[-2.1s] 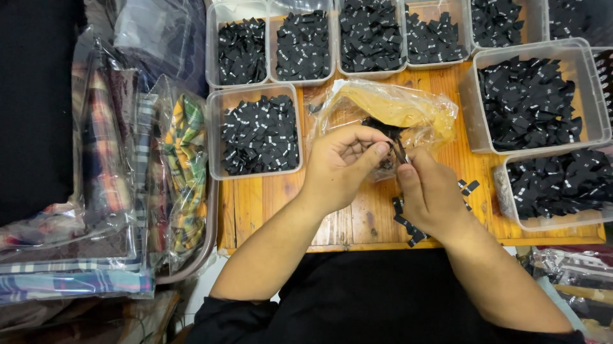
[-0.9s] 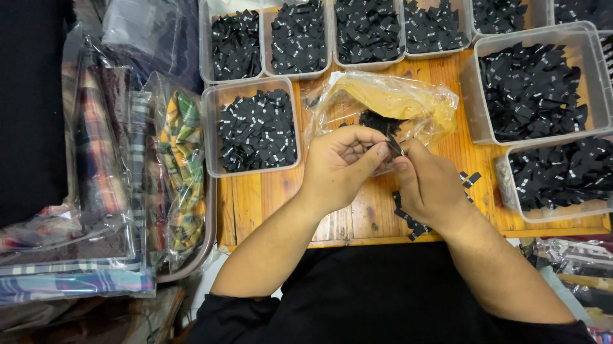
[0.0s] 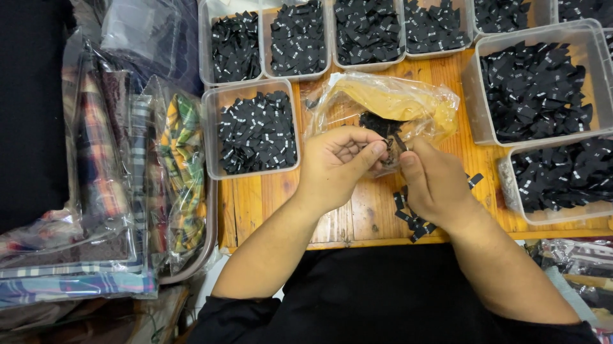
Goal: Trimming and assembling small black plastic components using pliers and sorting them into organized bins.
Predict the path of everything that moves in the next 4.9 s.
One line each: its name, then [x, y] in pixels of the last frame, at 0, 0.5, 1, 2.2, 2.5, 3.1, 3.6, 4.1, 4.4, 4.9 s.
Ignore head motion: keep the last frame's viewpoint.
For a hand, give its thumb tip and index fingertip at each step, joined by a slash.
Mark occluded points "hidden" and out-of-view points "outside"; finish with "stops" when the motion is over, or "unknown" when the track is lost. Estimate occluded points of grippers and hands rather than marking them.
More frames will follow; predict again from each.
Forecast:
pink-handled thread snips: [403, 148] [426, 155] [441, 157] [446, 146] [438, 152] [398, 153] [390, 154] [389, 153] [390, 153] [397, 150]
small black label: [386, 142] [389, 149] [391, 156] [396, 146] [391, 144] [380, 143] stops
left hand: [381, 143]/[385, 139] [388, 152]/[395, 131] [392, 163]/[397, 126] [391, 152]/[391, 123] [384, 144]/[389, 133] [375, 145]/[379, 142] [372, 146]/[378, 146] [372, 145]/[378, 144] [374, 145]/[379, 144] [371, 143]/[375, 140]
right hand: [410, 153]/[402, 167] [405, 152]/[407, 146] [407, 157]/[408, 150] [410, 143]/[408, 139] [402, 144]/[399, 134] [398, 157]/[392, 169] [392, 158]/[390, 171] [393, 158]/[393, 171] [393, 159]/[392, 172] [402, 154]/[398, 169]

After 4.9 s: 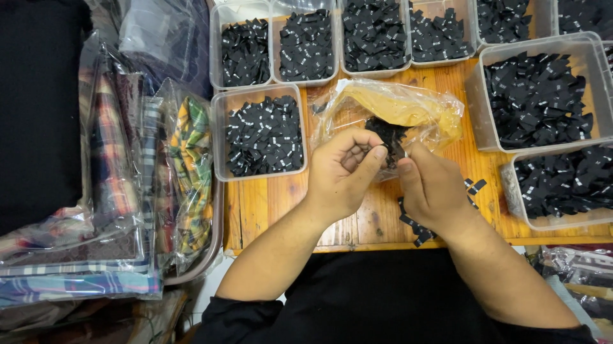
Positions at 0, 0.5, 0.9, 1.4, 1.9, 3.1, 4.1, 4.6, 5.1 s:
pink-handled thread snips: [402, 155] [399, 156] [405, 153] [402, 155] [414, 145] [452, 200] [448, 180] [456, 179] [459, 179]
small black label: [383, 146] [387, 147] [389, 147] [387, 146] [387, 141] [376, 134] [383, 142] [385, 144] [392, 144]
left hand: [379, 147]/[382, 144] [382, 148]/[386, 144] [383, 148]/[387, 145] [386, 148]/[389, 142] [380, 142]/[387, 136] [359, 133]/[380, 126] [369, 144]/[391, 134] [384, 146]/[391, 136] [389, 151]/[396, 138]
right hand: [408, 158]/[403, 174] [403, 160]/[401, 176] [409, 160]/[409, 178] [404, 160]/[409, 180] [419, 153]/[417, 170] [432, 215]/[461, 208] [429, 188]/[447, 178] [435, 182]/[451, 180] [445, 179]/[445, 176]

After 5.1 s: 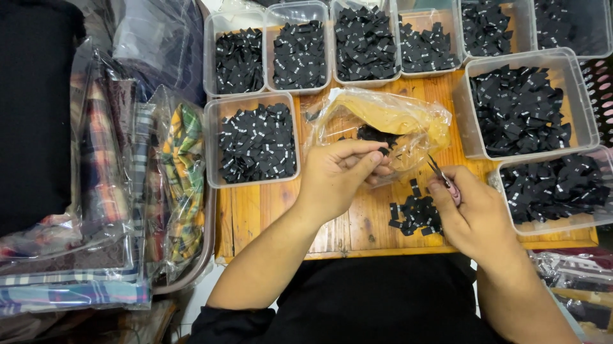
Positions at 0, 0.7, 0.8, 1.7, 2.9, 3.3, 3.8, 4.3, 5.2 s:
pink-handled thread snips: [448, 185] [440, 170] [439, 170] [442, 163] [429, 184] [446, 186] [443, 165] [437, 155] [434, 152]
small black label: [383, 151] [401, 169] [401, 169] [400, 161] hidden hidden hidden hidden hidden
small black label: hidden hidden hidden hidden hidden [413, 186] [390, 157] [391, 150] [390, 150]
left hand: [381, 159]/[387, 146] [397, 170]/[401, 147] [397, 170]/[402, 148] [390, 169]/[392, 146] [295, 121]/[295, 123] [368, 134]/[374, 131] [389, 149]/[395, 152] [389, 153]/[386, 140] [387, 151]/[390, 140]
right hand: [434, 185]/[434, 183] [412, 174]/[409, 168] [412, 173]/[409, 167] [416, 159]/[411, 166] [422, 187]/[420, 175] [425, 189]/[422, 181] [393, 153]/[396, 146] [405, 156]/[400, 145] [402, 149]/[399, 141]

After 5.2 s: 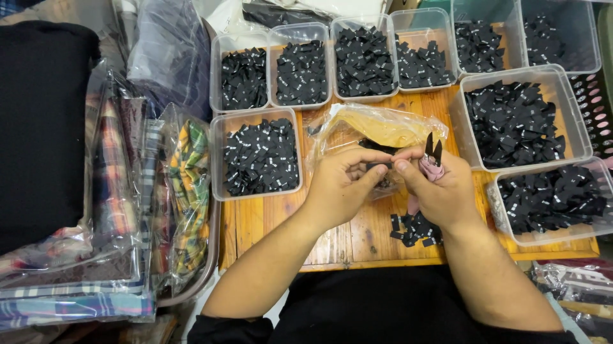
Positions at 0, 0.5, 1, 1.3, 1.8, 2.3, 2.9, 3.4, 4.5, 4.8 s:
pink-handled thread snips: [431, 166] [402, 178] [397, 179] [396, 179] [395, 178] [424, 170] [425, 179] [421, 172] [424, 166] [429, 165]
small black label: [389, 164] [382, 159] [384, 164] [384, 164] [383, 165] [375, 161] [380, 158] [374, 155] [380, 163] [388, 162]
left hand: [385, 166]/[388, 155] [374, 157]/[380, 154] [379, 162]/[383, 160] [377, 163]/[381, 162] [378, 166]/[382, 164] [363, 156]/[381, 152] [377, 162]/[378, 153] [374, 160]/[371, 145] [381, 166]/[383, 151] [373, 159]/[379, 149]
right hand: [400, 163]/[397, 156] [408, 185]/[396, 198] [405, 185]/[397, 205] [404, 183]/[397, 203] [404, 182]/[400, 206] [430, 168]/[411, 186] [395, 182]/[396, 174] [392, 175]/[390, 164] [395, 167]/[393, 161] [399, 165]/[397, 159]

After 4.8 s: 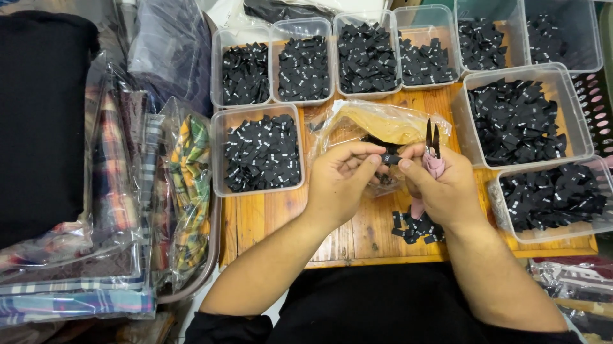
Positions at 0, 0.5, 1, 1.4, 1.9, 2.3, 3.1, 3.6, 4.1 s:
pink-handled thread snips: [432, 161] [438, 160] [603, 79] [596, 36] [571, 43] [467, 195] [438, 201] [446, 204] [461, 207]
left hand: [377, 155]/[382, 145] [371, 152]/[373, 134] [370, 151]/[372, 132] [371, 146]/[371, 123] [365, 142]/[368, 125] [361, 142]/[370, 125] [449, 291]/[437, 253] outside [408, 264]/[404, 278]
right hand: [402, 161]/[400, 156] [408, 164]/[406, 161] [557, 76]/[564, 93] [581, 46]/[576, 56] [557, 48]/[562, 28] [461, 190]/[443, 172] [443, 207]/[442, 192] [441, 209]/[440, 191] [433, 196]/[432, 199]

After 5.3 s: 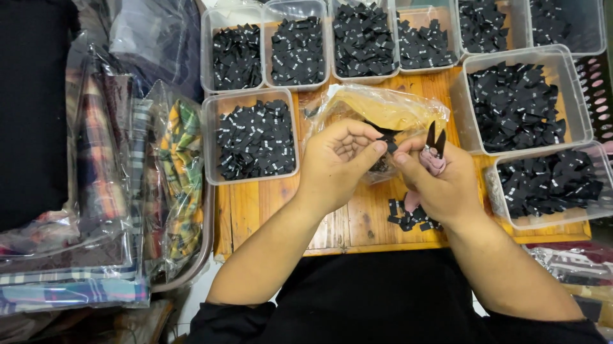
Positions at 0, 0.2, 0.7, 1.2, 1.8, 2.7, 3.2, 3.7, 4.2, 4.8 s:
pink-handled thread snips: [433, 158] [433, 156] [429, 154] [439, 154] [399, 160] stops
left hand: [385, 143]/[381, 134] [382, 142]/[377, 133] [388, 151]/[392, 134] [384, 145]/[385, 130] [373, 138]/[372, 131] [382, 145]/[364, 122] [383, 150]/[365, 124] [383, 149]/[366, 123] [385, 153]/[368, 123] [385, 155]/[370, 123]
right hand: [397, 157]/[396, 151] [397, 155]/[396, 148] [397, 157]/[395, 151] [403, 155]/[403, 147] [408, 167]/[390, 182] [403, 162]/[394, 182] [404, 163]/[393, 186] [411, 162]/[402, 185] [404, 163]/[401, 184] [403, 164]/[404, 182]

